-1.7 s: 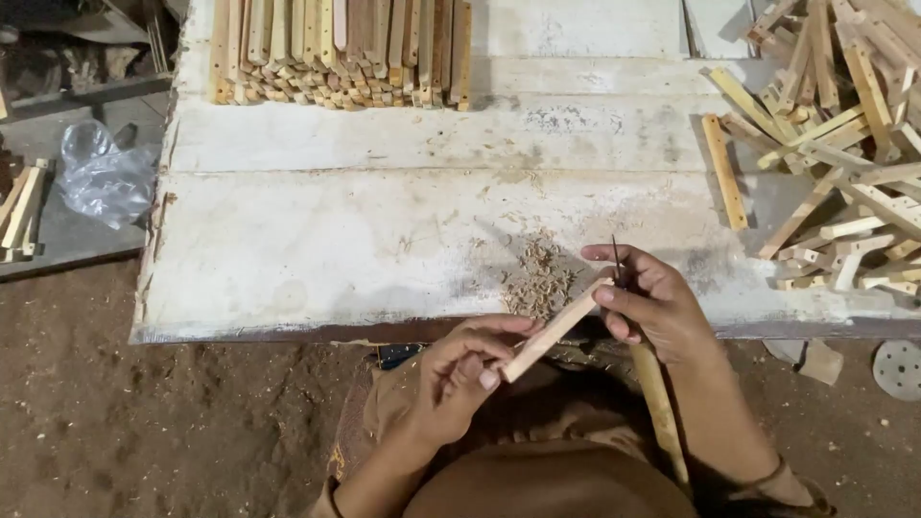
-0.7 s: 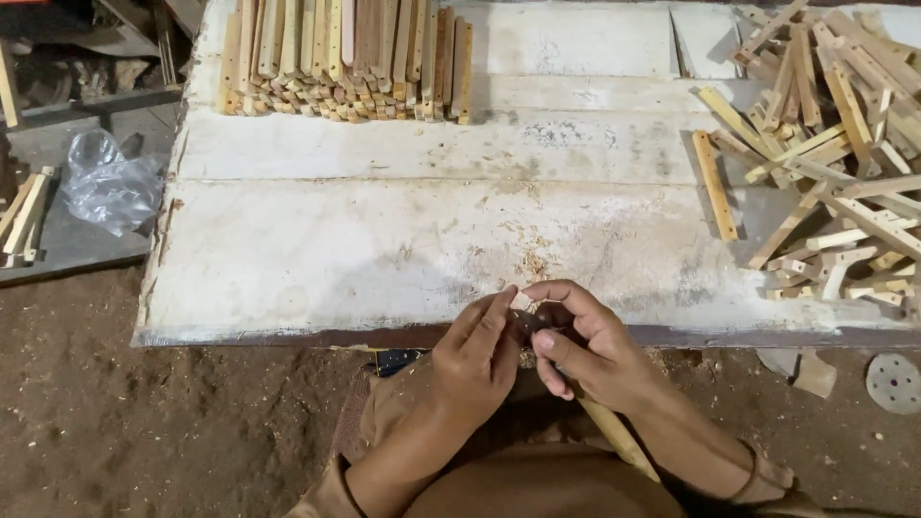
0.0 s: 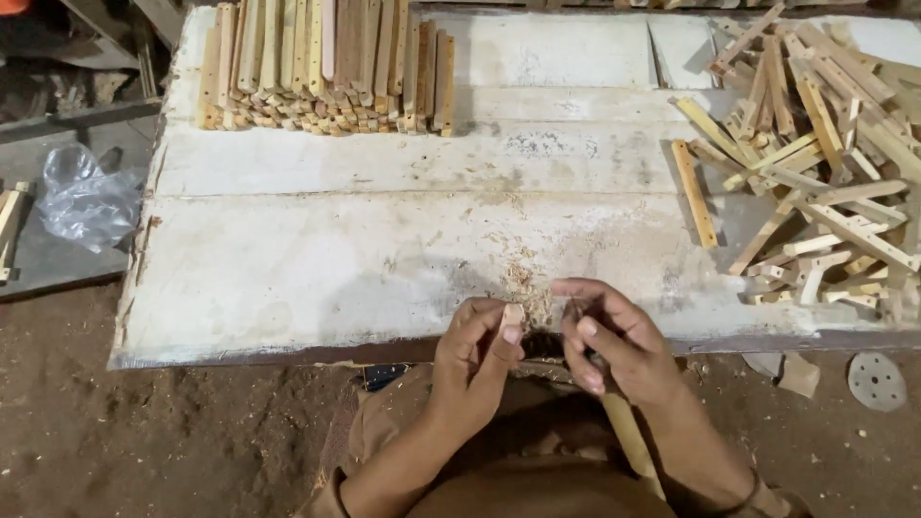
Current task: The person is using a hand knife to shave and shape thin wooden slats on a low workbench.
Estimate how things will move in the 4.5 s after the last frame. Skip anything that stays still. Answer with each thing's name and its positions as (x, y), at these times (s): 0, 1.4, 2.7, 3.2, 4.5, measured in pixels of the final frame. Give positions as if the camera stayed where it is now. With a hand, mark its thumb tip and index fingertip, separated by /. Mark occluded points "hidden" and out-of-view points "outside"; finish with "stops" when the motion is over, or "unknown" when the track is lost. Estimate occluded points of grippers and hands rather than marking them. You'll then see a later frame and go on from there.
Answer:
knife with long wooden handle: (614, 404) (582, 420) (581, 422) (619, 393) (501, 147)
pale pinkish wooden slat: (508, 325) (506, 338) (502, 341) (495, 368) (439, 87)
left hand: (514, 331)/(521, 312) (511, 340)/(514, 342) (502, 341)/(509, 340) (486, 319)/(520, 321) (457, 127)/(430, 153)
right hand: (580, 325)/(554, 282) (536, 361)/(512, 319) (533, 363)/(508, 324) (583, 326)/(560, 283) (445, 41)/(466, 11)

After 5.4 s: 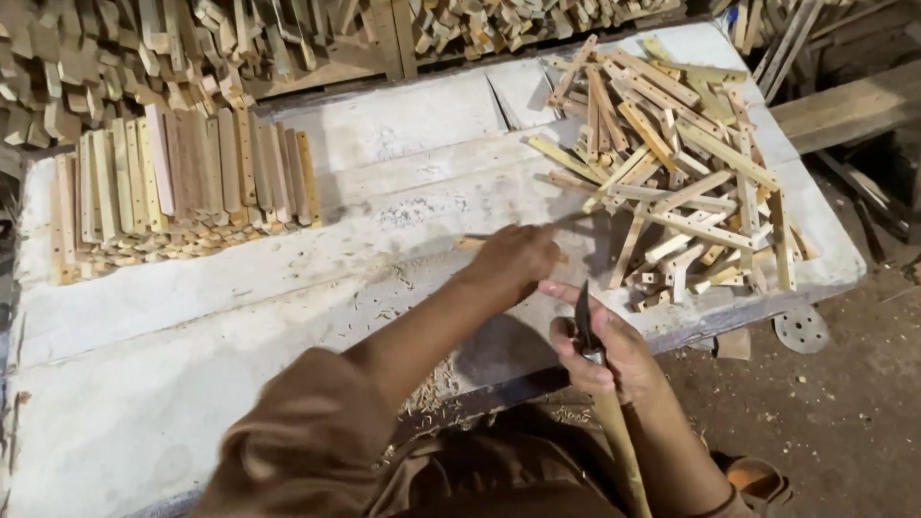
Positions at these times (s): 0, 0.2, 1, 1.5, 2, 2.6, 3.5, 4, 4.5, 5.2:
knife with long wooden handle: (607, 406) (598, 404) (480, 497) (487, 502) (474, 502) (478, 487) (470, 507) (498, 477) (474, 497) (497, 464)
orange-tan wooden slat with holes: (507, 249) (472, 275) (376, 432) (367, 437) (375, 435) (374, 428) (370, 445) (368, 455) (369, 446) (370, 416)
left hand: (552, 272)/(550, 253) (476, 290)/(472, 245) (392, 432)/(369, 411) (378, 438)/(388, 406) (385, 425)/(384, 432) (387, 423)/(381, 433) (384, 441)/(385, 448) (369, 453)/(404, 451) (362, 444)/(388, 448) (296, 417)/(320, 378)
right hand: (601, 299)/(548, 282) (577, 306)/(544, 284) (424, 432)/(400, 394) (440, 424)/(408, 385) (420, 435)/(394, 405) (423, 415)/(396, 395) (413, 452)/(390, 422) (453, 399)/(426, 375) (419, 436)/(389, 410) (439, 407)/(421, 381)

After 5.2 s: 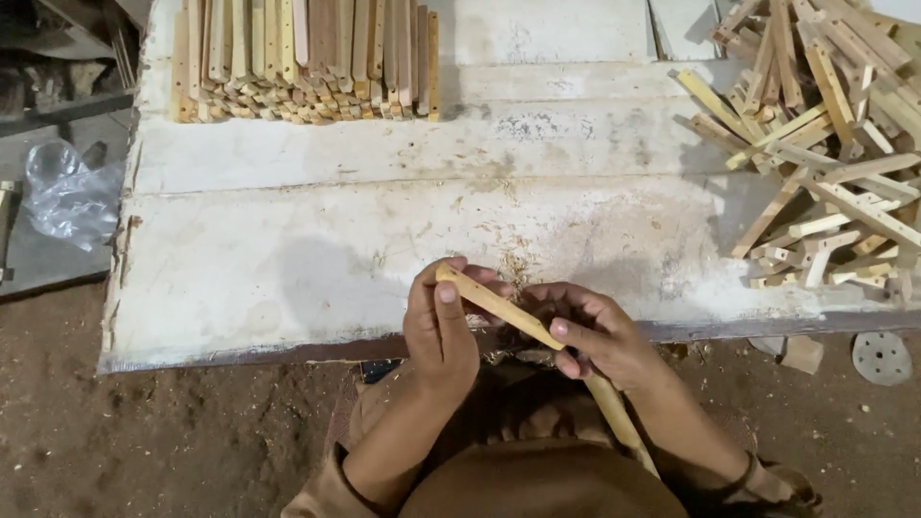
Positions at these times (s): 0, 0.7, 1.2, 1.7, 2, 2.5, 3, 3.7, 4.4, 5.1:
knife with long wooden handle: (600, 388) (625, 386) (604, 406) (622, 396) (599, 408) (596, 405) (609, 400) (600, 395) (589, 416) (582, 393)
orange-tan wooden slat with holes: (499, 307) (532, 350) (530, 324) (538, 323) (525, 316) (525, 317) (515, 319) (531, 348) (513, 339) (488, 370)
left hand: (439, 286)/(460, 259) (538, 335)/(528, 306) (532, 342)/(525, 297) (538, 327)/(539, 328) (528, 323)/(526, 318) (527, 327)/(520, 325) (508, 325)/(532, 314) (528, 339)/(536, 342) (499, 332)/(507, 378) (489, 387)/(497, 396)
right hand: (553, 321)/(533, 296) (582, 293)/(563, 262) (554, 337)/(542, 295) (589, 317)/(564, 278) (553, 340)/(530, 294) (549, 341)/(533, 311) (573, 323)/(547, 280) (555, 314)/(534, 294) (545, 345)/(521, 323) (504, 363)/(489, 288)

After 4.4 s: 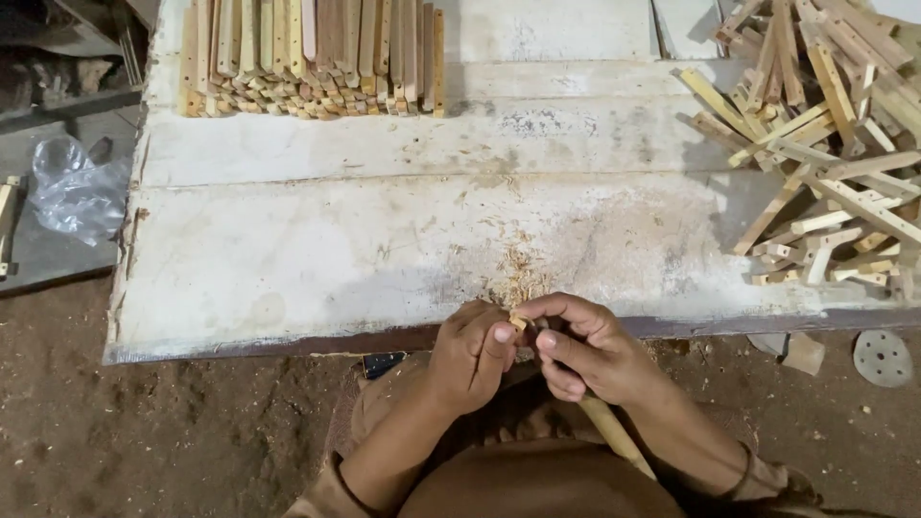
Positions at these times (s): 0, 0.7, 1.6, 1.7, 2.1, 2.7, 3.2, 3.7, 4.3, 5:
knife with long wooden handle: (590, 404) (583, 381) (466, 84) (470, 69) (510, 109) (745, 322) (735, 348) (721, 353) (630, 380) (628, 369)
orange-tan wooden slat with holes: (515, 327) (490, 359) (387, 42) (387, 39) hidden hidden hidden hidden hidden hidden
pale yellow wooden slat with holes: (715, 102) (715, 102) (715, 102) (715, 102) (718, 97) (723, 90) (717, 113) (612, 249) (553, 274) (553, 279)
left hand: (502, 319)/(509, 366) (491, 376)/(499, 386) (411, 111)/(410, 111) (407, 113)/(408, 101) (425, 111)/(420, 109) (716, 108)/(750, 91) (679, 140)/(716, 95) (640, 227)/(627, 236) (538, 299)/(543, 253) (550, 294)/(550, 268)
right hand: (546, 335)/(523, 313) (506, 351)/(491, 279) outside outside outside (731, 247)/(706, 211) (713, 270)/(676, 233) (703, 263)/(670, 227) (577, 308)/(560, 261) (582, 296)/(561, 264)

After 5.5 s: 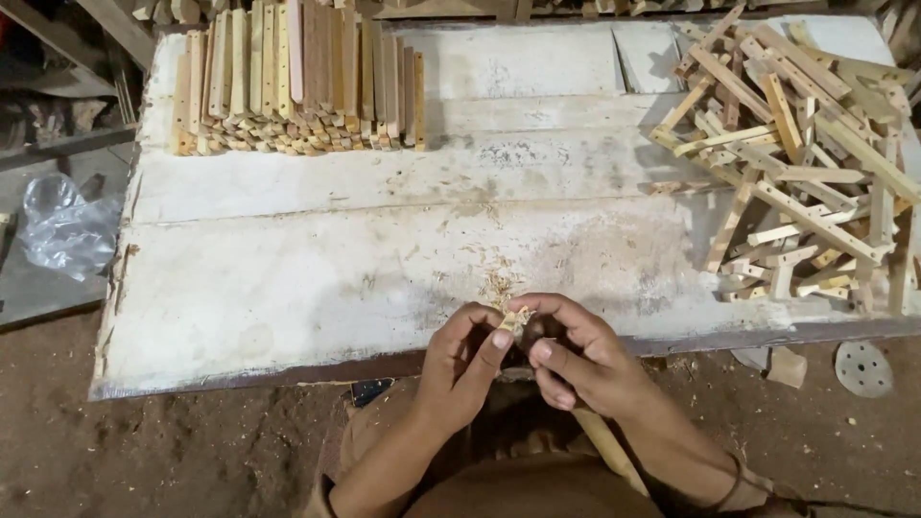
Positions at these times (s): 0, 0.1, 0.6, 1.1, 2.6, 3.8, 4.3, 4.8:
knife with long wooden handle: (581, 413) (579, 415) (573, 415) (578, 414) (565, 422) (599, 398) (589, 401) (566, 417)
pale yellow wooden slat with holes: (509, 325) (505, 326) (499, 330) (502, 328) (472, 334) (496, 298) (502, 341) (490, 327)
left hand: (504, 336)/(505, 328) (505, 338)/(500, 337) (505, 340)/(496, 344) (504, 328)/(501, 341) (462, 330)/(490, 336) (426, 449)/(426, 425) (497, 354)/(510, 329) (486, 347)/(485, 324)
right hand: (538, 348)/(512, 302) (530, 350)/(508, 309) (528, 354)/(506, 322) (532, 341)/(508, 313) (522, 354)/(497, 316) (541, 337)/(535, 297) (538, 331)/(524, 294) (518, 356)/(501, 324)

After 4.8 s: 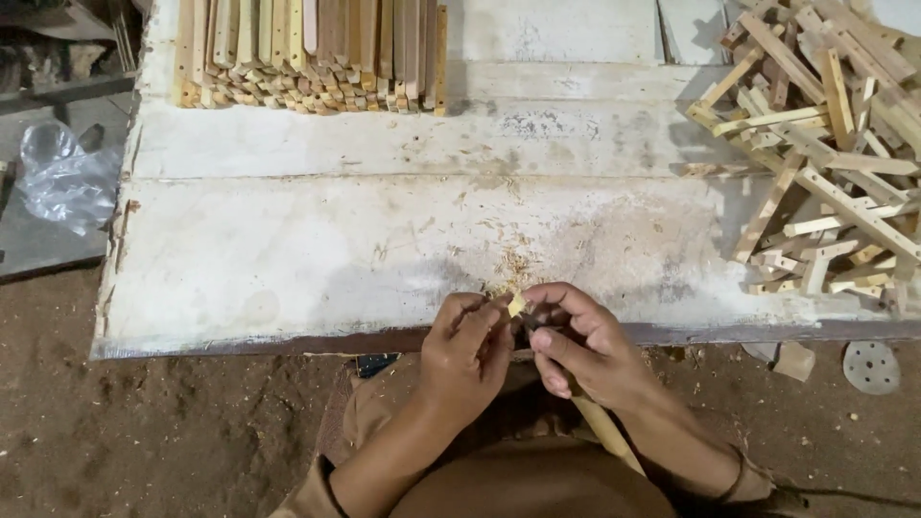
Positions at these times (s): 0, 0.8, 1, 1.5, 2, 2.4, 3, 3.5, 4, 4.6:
knife with long wooden handle: (584, 403) (602, 402) (587, 405) (608, 387) (586, 406) (583, 410) (592, 406) (581, 401) (604, 406) (525, 183)
pale yellow wooden slat with holes: (514, 308) (517, 310) (515, 311) (531, 357) (501, 320) (509, 324) (506, 319) (509, 332) (490, 360) (453, 85)
left hand: (502, 326)/(503, 302) (514, 317)/(518, 301) (514, 316)/(522, 318) (537, 363)/(538, 362) (508, 322)/(506, 313) (514, 330)/(502, 326) (502, 318)/(514, 327) (513, 331)/(511, 343) (492, 391)/(500, 385) (455, 155)/(452, 174)
right hand: (536, 337)/(519, 302) (563, 320)/(542, 285) (543, 332)/(521, 295) (562, 302)/(549, 279) (540, 337)/(520, 298) (536, 342)/(515, 312) (550, 333)/(529, 299) (536, 326)/(515, 307) (545, 356)/(530, 291) (460, 66)/(477, 9)

